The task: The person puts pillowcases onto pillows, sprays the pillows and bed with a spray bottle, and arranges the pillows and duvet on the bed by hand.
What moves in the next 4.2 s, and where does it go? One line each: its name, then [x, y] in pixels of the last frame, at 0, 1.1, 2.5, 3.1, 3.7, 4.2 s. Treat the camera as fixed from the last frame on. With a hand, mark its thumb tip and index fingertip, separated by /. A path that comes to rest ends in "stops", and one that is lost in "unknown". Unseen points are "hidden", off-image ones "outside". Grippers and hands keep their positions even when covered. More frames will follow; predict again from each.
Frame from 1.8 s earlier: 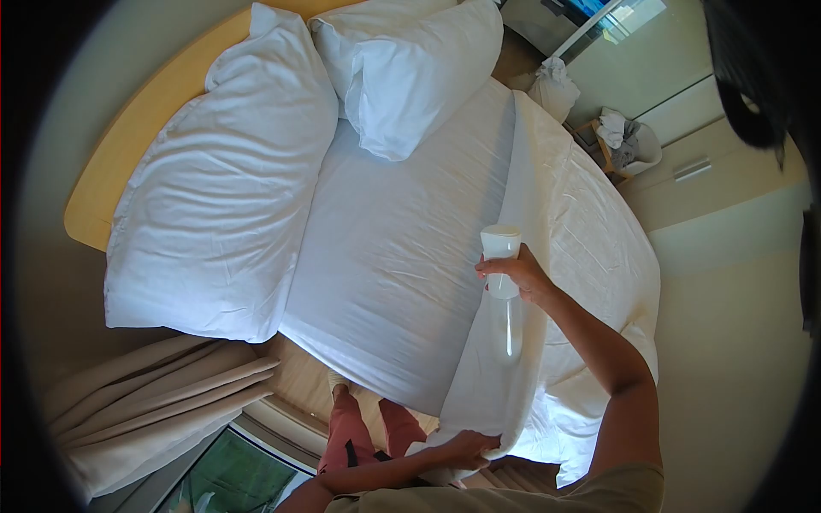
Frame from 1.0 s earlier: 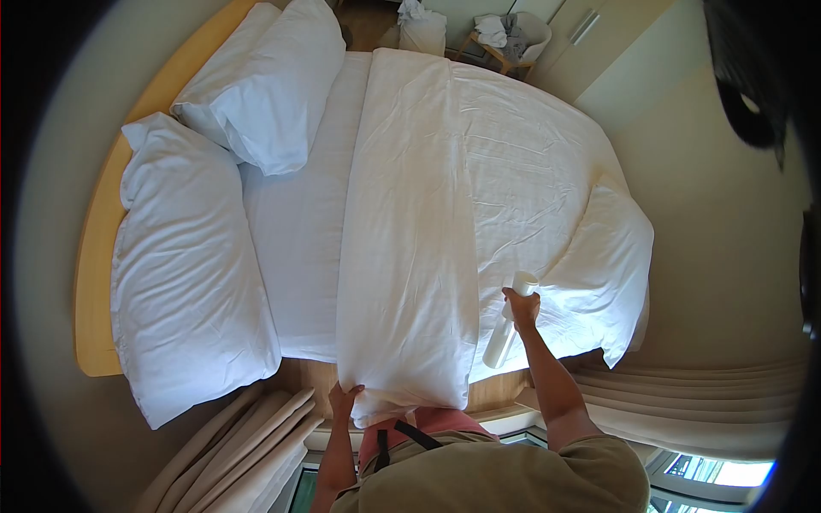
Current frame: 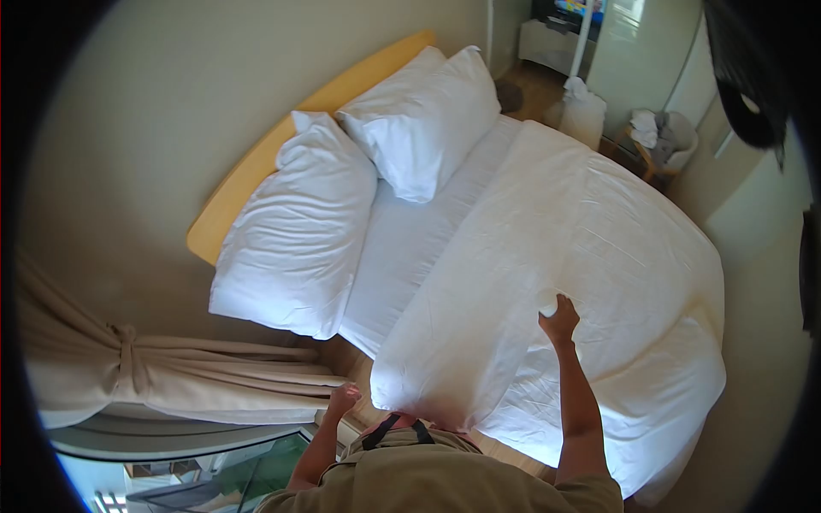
white spray bottle: [549, 312] [499, 351] stops
white pillow: [295, 231] [277, 239] [245, 231] [244, 235] [258, 243] [287, 176]
left hand: [358, 392]/[356, 387] [170, 148]/[170, 149] [136, 324]/[132, 328] [135, 295]/[134, 289] [137, 270]/[135, 260] [125, 124]/[114, 124]
right hand: [542, 305]/[551, 296] [255, 306]/[283, 261] [193, 214]/[184, 183] [166, 320]/[184, 309] [251, 188]/[237, 179] [378, 62]/[417, 25]

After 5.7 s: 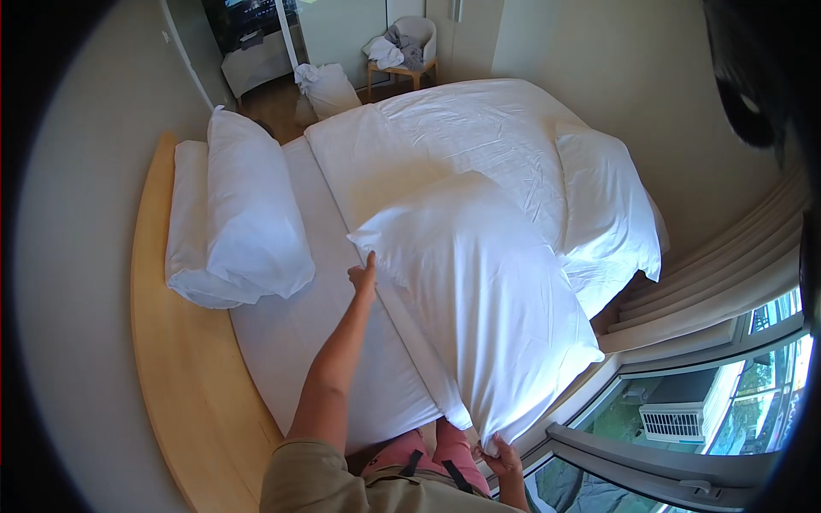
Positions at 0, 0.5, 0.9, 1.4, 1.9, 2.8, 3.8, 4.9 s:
white pillow: [485, 301] [537, 257] [410, 409] [366, 367] [381, 368] [350, 377] [233, 386] [210, 375]
left hand: [372, 249]/[363, 263] [327, 155]/[334, 157] [166, 408]/[166, 393] outside [400, 484]/[399, 484] [350, 477]/[348, 461] [313, 490]/[315, 481] outside/[281, 504]
right hand: [498, 430]/[491, 425] [736, 316]/[734, 305] [584, 144]/[578, 146] [505, 225]/[508, 231] [497, 273]/[503, 272] [421, 278]/[418, 274] [221, 291]/[220, 285] [148, 260]/[160, 264]

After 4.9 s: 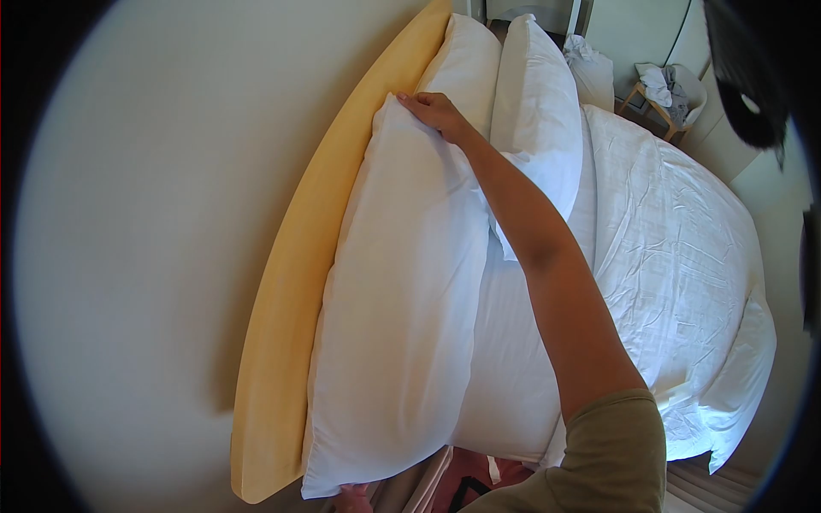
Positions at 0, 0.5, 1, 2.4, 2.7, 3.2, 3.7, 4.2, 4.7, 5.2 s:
white spray bottle: [672, 392] [672, 392] [672, 392] [672, 392] [672, 392] [719, 409] [739, 443] [749, 450] [684, 474] [676, 463]
white pillow: [398, 301] [401, 296] [409, 300] [395, 320] stops
white pillow: [740, 378] [740, 378] [740, 378] [740, 378] [740, 378] [740, 378] [745, 377] [781, 369] [660, 396] [649, 399]
left hand: [332, 476]/[336, 460] [303, 478]/[281, 471] [317, 427]/[312, 425] [583, 182]/[591, 171] [624, 330]/[630, 324] [700, 394]/[702, 388] [741, 405]/[738, 398] unknown
right hand: [396, 94]/[403, 110] [392, 84]/[399, 83] [403, 103]/[412, 96] [465, 453]/[453, 439] [632, 407]/[639, 392] [723, 411]/[739, 397] [756, 433]/[755, 433] unknown

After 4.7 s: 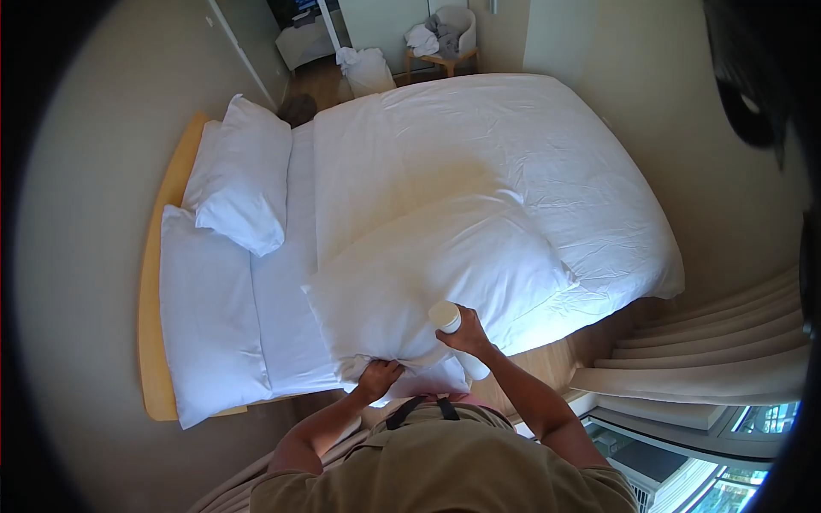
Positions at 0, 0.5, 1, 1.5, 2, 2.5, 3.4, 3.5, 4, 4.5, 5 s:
white spray bottle: [458, 339] [466, 333] [512, 274] [418, 326] [509, 289] [514, 206] [537, 239] [552, 208] [545, 177] [600, 201] hidden
white pillow: [430, 282] [419, 291] [411, 287] [424, 291] [430, 214] [443, 262] [447, 227] [445, 196] [349, 136] [346, 229] [460, 368]
left hand: [394, 373]/[399, 367] [395, 373]/[400, 365] [398, 379]/[403, 370] [397, 378]/[399, 370] [355, 243]/[343, 220] [406, 334]/[391, 325] [430, 186]/[418, 201] [425, 174]/[411, 185] [308, 251]/[281, 242] [306, 356]/[266, 339] outside
right hand: [437, 325]/[440, 309] [450, 305]/[456, 301] [494, 240]/[501, 233] [388, 311]/[393, 303] [487, 293]/[494, 226] [494, 192]/[496, 161] [531, 241]/[534, 205] [543, 209]/[551, 171] [533, 179]/[545, 150] [519, 162]/[488, 120] [665, 267]/[630, 251]

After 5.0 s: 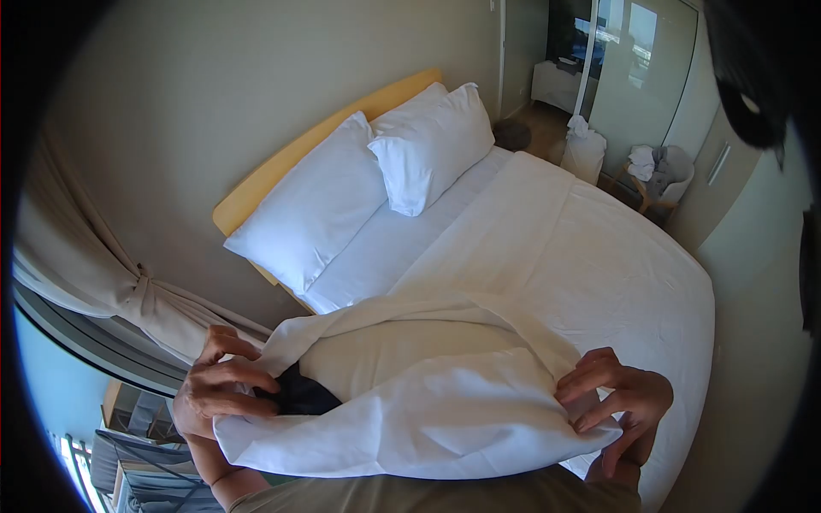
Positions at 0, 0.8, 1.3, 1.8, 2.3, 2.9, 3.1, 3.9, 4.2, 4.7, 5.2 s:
white pillow: [417, 391] [333, 401] [296, 384] [305, 364] [292, 363] [228, 356] [260, 371] [328, 322] [330, 319] [366, 205] [436, 213]
left hand: [273, 421]/[275, 410] [231, 331]/[234, 331] [180, 344]/[182, 334] [204, 398]/[211, 384] [252, 386]/[238, 376] [216, 390]/[219, 361] [191, 384]/[194, 354] [214, 272]/[222, 263] [197, 283]/[199, 258] [234, 102]/[227, 107] [420, 2]/[392, 5]
right hand: [602, 472]/[583, 427] [566, 307]/[552, 313] [637, 396]/[583, 358] [644, 301]/[612, 274] [363, 368]/[318, 348] [225, 376]/[219, 350] [215, 332]/[225, 311] [522, 322]/[523, 321] [606, 357]/[608, 339] [607, 110]/[617, 119] [663, 266]/[648, 268]

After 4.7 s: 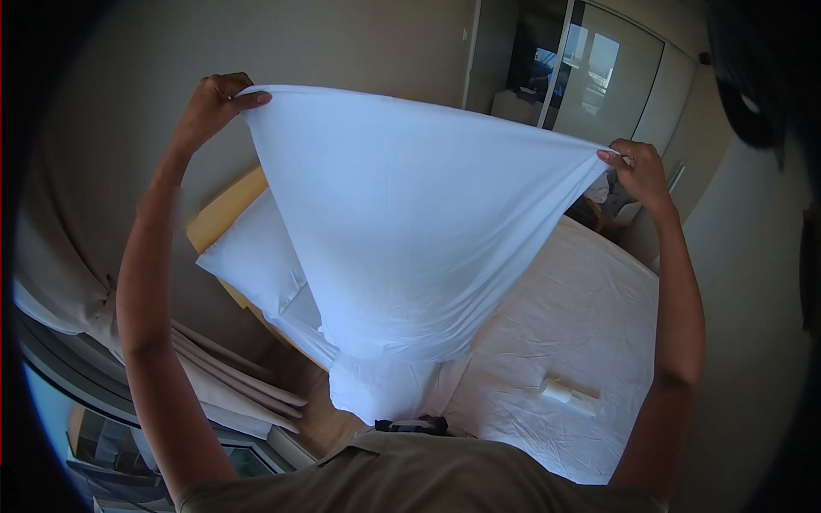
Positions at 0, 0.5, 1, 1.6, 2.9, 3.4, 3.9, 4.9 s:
white pillow: [404, 218] [460, 229] [441, 320] [443, 316] [429, 343] [426, 352] [421, 334] [427, 350]
left hand: [266, 94]/[253, 100] [449, 34]/[422, 32] [406, 334]/[396, 312] [309, 368]/[309, 363] [302, 408]/[298, 414] [319, 419]/[317, 421] [407, 273]/[406, 267] [308, 397]/[310, 402]
right hand: [604, 148]/[610, 155] [649, 266]/[636, 269] [575, 351]/[572, 355] [577, 312]/[579, 315] [562, 384]/[573, 382] [541, 388]/[548, 384] [430, 386]/[428, 395] [530, 381]/[534, 379]

